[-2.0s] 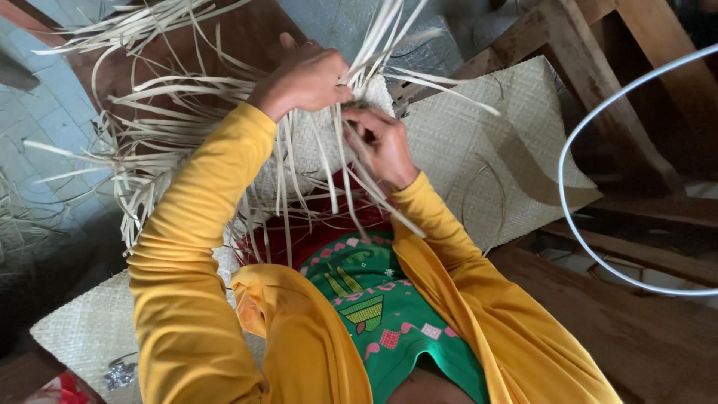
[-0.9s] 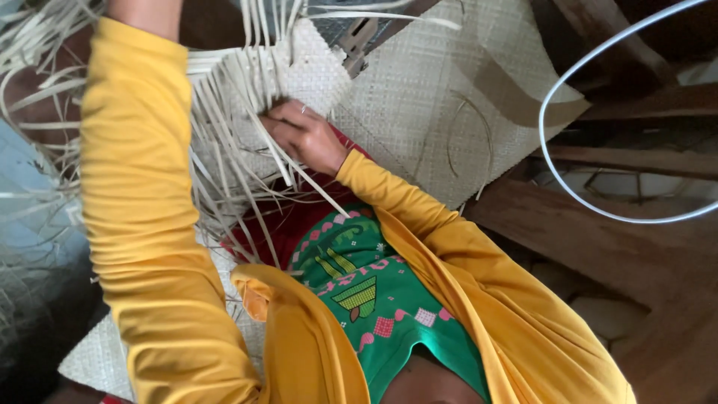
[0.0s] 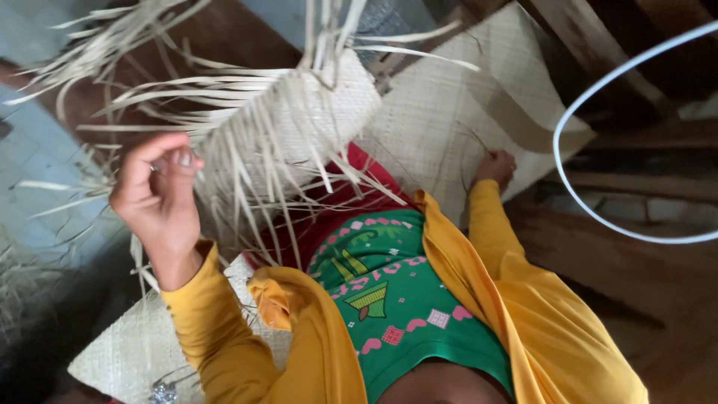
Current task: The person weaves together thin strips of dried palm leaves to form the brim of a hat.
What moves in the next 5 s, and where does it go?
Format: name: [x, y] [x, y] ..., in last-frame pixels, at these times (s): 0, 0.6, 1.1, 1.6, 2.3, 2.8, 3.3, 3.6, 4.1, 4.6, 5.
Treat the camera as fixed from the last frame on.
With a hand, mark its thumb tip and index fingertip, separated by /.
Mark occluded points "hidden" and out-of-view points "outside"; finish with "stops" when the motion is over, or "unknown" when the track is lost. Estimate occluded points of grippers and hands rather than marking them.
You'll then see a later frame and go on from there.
single dried palm strip: hidden hidden hidden [171, 11] [44, 115] [211, 244] [391, 90] [278, 105] [333, 97] [285, 100] [308, 85]
left hand: [179, 146]/[178, 138] outside outside [135, 36]/[133, 31] outside [163, 243]/[140, 285] unknown
right hand: [495, 157]/[491, 152] [484, 111]/[499, 105] [484, 122]/[492, 125] [499, 120]/[512, 108] [541, 30]/[552, 25] [248, 270]/[216, 243] [394, 137]/[376, 138] [368, 154]/[348, 144] [372, 134]/[363, 125] [314, 137]/[320, 136] [334, 114]/[334, 101]

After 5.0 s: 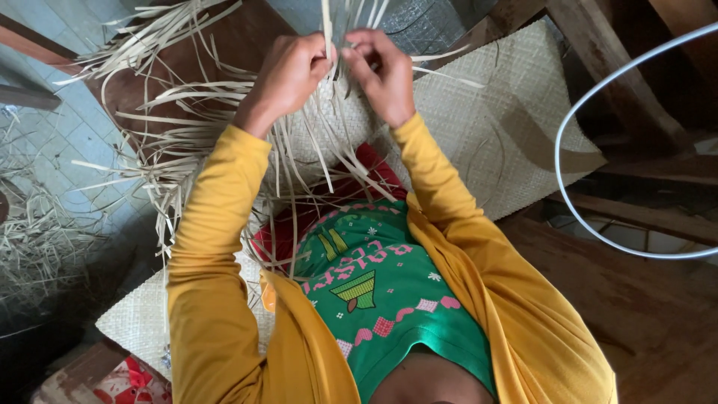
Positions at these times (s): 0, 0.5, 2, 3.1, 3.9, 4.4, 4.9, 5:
partly woven palm-leaf piece with loose ends: [305, 137] [304, 134] [301, 137] [298, 136] [294, 139] [299, 158] stops
single dried palm strip: [326, 22] [331, 25] [346, 43] [334, 44] [333, 43] [360, 35] [398, 25] [399, 38]
left hand: [327, 59]/[325, 68] [321, 64]/[316, 64] [309, 63]/[312, 69] [322, 82]/[320, 84] [328, 74]/[323, 73] [319, 71]/[313, 84] [263, 26]/outside [362, 94]/[368, 74]
right hand: [347, 51]/[348, 38] [353, 103]/[364, 79] [349, 111]/[359, 100] [346, 112]/[352, 101] [346, 111]/[355, 99] [335, 91]/[334, 59] [384, 82]/[375, 71] [387, 68]/[374, 56]

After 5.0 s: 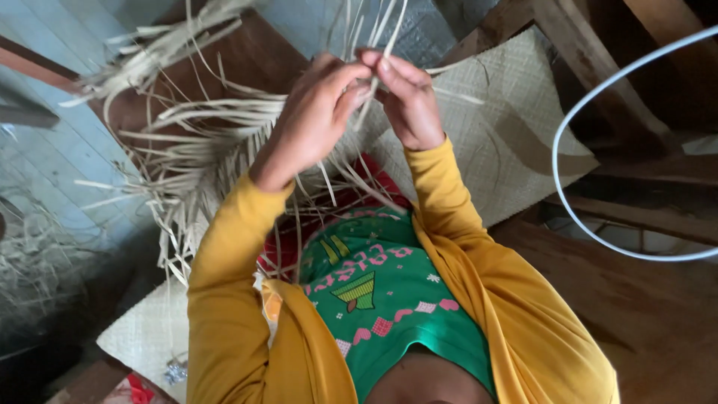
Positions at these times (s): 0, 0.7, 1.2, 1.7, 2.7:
partly woven palm-leaf piece with loose ends: [269, 157] [269, 157] [291, 149] stops
single dried palm strip: [393, 39] [344, 33] [317, 44] [328, 53] [335, 58]
left hand: [359, 93]/[365, 72] [337, 69]/[343, 66] [317, 81]/[317, 86] [319, 94]/[314, 99] [321, 107]/[316, 106]
right hand: [382, 68]/[369, 57] [364, 81]/[359, 73] [334, 125]/[339, 92] [332, 127]/[337, 109] [333, 125]/[336, 96]

